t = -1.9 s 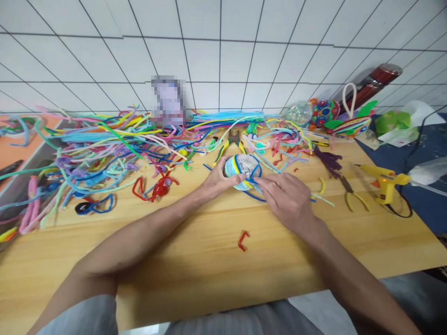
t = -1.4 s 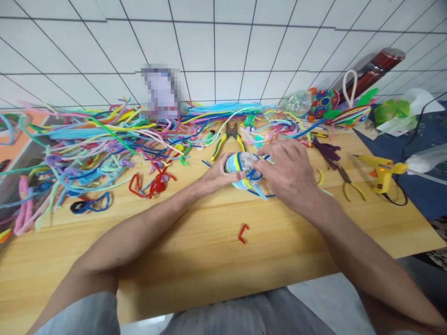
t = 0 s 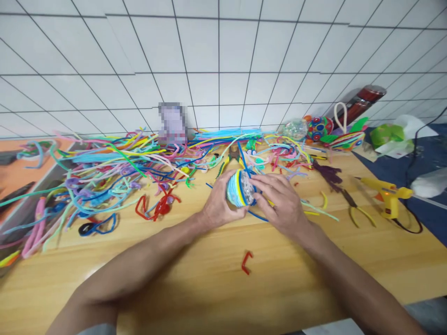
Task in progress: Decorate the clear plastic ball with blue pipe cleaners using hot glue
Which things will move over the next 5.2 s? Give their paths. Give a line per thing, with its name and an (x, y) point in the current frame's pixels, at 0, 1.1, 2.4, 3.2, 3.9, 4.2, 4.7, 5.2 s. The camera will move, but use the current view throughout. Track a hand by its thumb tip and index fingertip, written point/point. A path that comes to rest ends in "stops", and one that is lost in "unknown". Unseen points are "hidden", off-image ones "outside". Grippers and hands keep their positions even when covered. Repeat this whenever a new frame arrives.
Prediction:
clear plastic ball wrapped in light blue and yellow pipe cleaners: (240, 189) (244, 195) (246, 194) (240, 184) (239, 182) stops
dark blue pipe cleaner: (248, 177) (251, 180) (255, 201) (249, 180) (247, 177) (247, 175) (243, 177) (241, 175)
left hand: (246, 207)/(237, 173) (247, 212)/(240, 176) (247, 213)/(243, 179) (241, 193)/(234, 168) (241, 184)/(235, 163) (239, 183)/(233, 164) (240, 184)/(232, 163) (243, 187)/(233, 163)
right hand: (255, 192)/(244, 182) (260, 195)/(241, 180) (255, 186)/(245, 179) (256, 177)/(252, 163) (250, 186)/(245, 181) (246, 190)/(244, 181) (246, 189)/(244, 186) (248, 190)/(243, 186)

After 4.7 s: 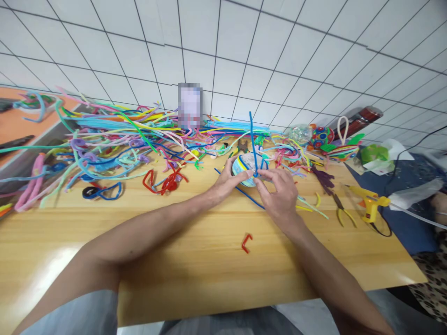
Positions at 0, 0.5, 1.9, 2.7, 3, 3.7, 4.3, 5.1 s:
clear plastic ball wrapped in light blue and yellow pipe cleaners: (245, 169) (247, 169) (251, 171) (248, 169) (246, 171) (246, 171) (242, 180) (243, 179)
dark blue pipe cleaner: (256, 165) (254, 163) (250, 171) (249, 169) (248, 170) (247, 168) (241, 172) (250, 173)
left hand: (253, 171)/(243, 153) (256, 173)/(244, 152) (257, 176)/(244, 157) (257, 180)/(240, 158) (254, 180)/(235, 161) (248, 182)/(237, 165) (244, 193)/(233, 175) (246, 193)/(233, 178)
right hand: (257, 176)/(255, 173) (258, 177)/(254, 173) (260, 179)/(257, 181) (263, 181)/(261, 185) (260, 179)/(259, 182) (258, 178)/(259, 180) (257, 184)/(258, 186) (258, 184)/(261, 185)

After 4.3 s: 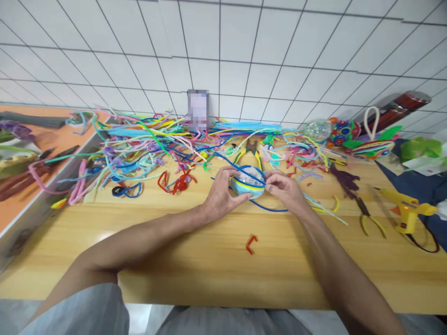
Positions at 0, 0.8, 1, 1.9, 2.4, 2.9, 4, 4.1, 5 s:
dark blue pipe cleaner: (247, 174) (257, 174) (256, 175) (250, 181) (251, 178) (249, 176) (250, 178) (260, 184) (251, 179)
left hand: (250, 194)/(238, 177) (252, 195)/(238, 180) (250, 194)/(237, 180) (248, 193)/(250, 190) (246, 191)/(246, 178) (239, 178)/(239, 179) (251, 206)/(250, 201) (263, 204)/(268, 195) (252, 186)/(254, 175)

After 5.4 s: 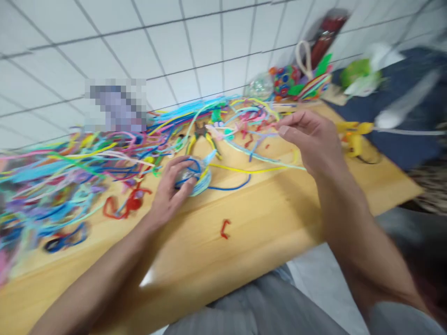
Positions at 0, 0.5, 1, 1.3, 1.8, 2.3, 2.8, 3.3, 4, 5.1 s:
yellow hot glue gun: (354, 133) (355, 133) (325, 126) (300, 120) (238, 159) (232, 165) (231, 167) (234, 174) (237, 175) (239, 176)
left hand: (195, 180)/(195, 163) (194, 183)/(193, 165) (192, 183)/(192, 166) (191, 184)/(191, 165) (189, 185)/(189, 164) (189, 186)/(189, 164) (188, 186)/(189, 164) (189, 187)/(189, 164) (191, 191)/(189, 164) (193, 190)/(190, 164)
right hand: (279, 130)/(284, 129) (329, 151)/(339, 148) unknown

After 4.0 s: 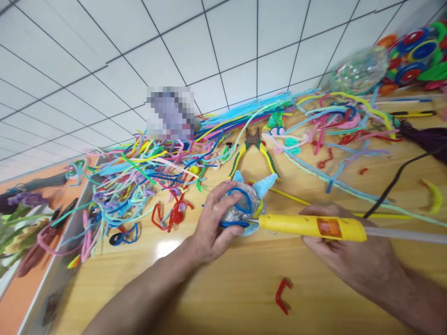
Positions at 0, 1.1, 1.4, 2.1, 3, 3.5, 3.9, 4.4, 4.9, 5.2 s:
clear plastic ball wrapped in light blue and yellow pipe cleaners: (244, 207) (243, 208) (242, 208) (243, 207) (244, 207) (243, 207) (244, 210) (245, 211) (245, 214) (243, 216)
yellow hot glue gun: (318, 227) (317, 229) (316, 230) (317, 229) (317, 224) (317, 224) (340, 222) outside outside outside
left hand: (240, 232)/(241, 195) (242, 231)/(242, 195) (241, 232)/(242, 195) (240, 233)/(241, 195) (240, 237)/(241, 195) (240, 229)/(243, 196) (243, 223)/(245, 198) (241, 217)/(244, 199) (243, 220)/(246, 202) (247, 224)/(248, 204)
right hand: (316, 218)/(303, 217) (312, 220)/(301, 218) (312, 220)/(301, 219) (313, 219)/(301, 218) (316, 221)/(302, 218) (315, 223)/(301, 218) (311, 213)/(311, 210) outside unknown

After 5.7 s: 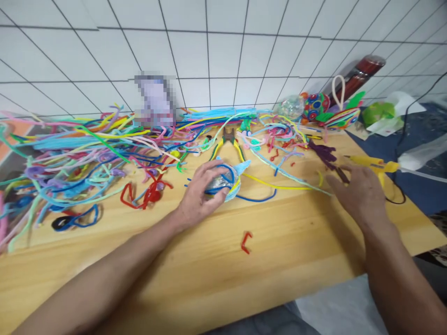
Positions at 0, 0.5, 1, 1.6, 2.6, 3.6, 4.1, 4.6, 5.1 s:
yellow-handled needle-nose pliers: (344, 176) (345, 180) (256, 197) (246, 201) stops
right hand: (327, 175)/(335, 166) (344, 184)/(342, 183) (257, 204)/(257, 205) (246, 205)/(244, 205) stops

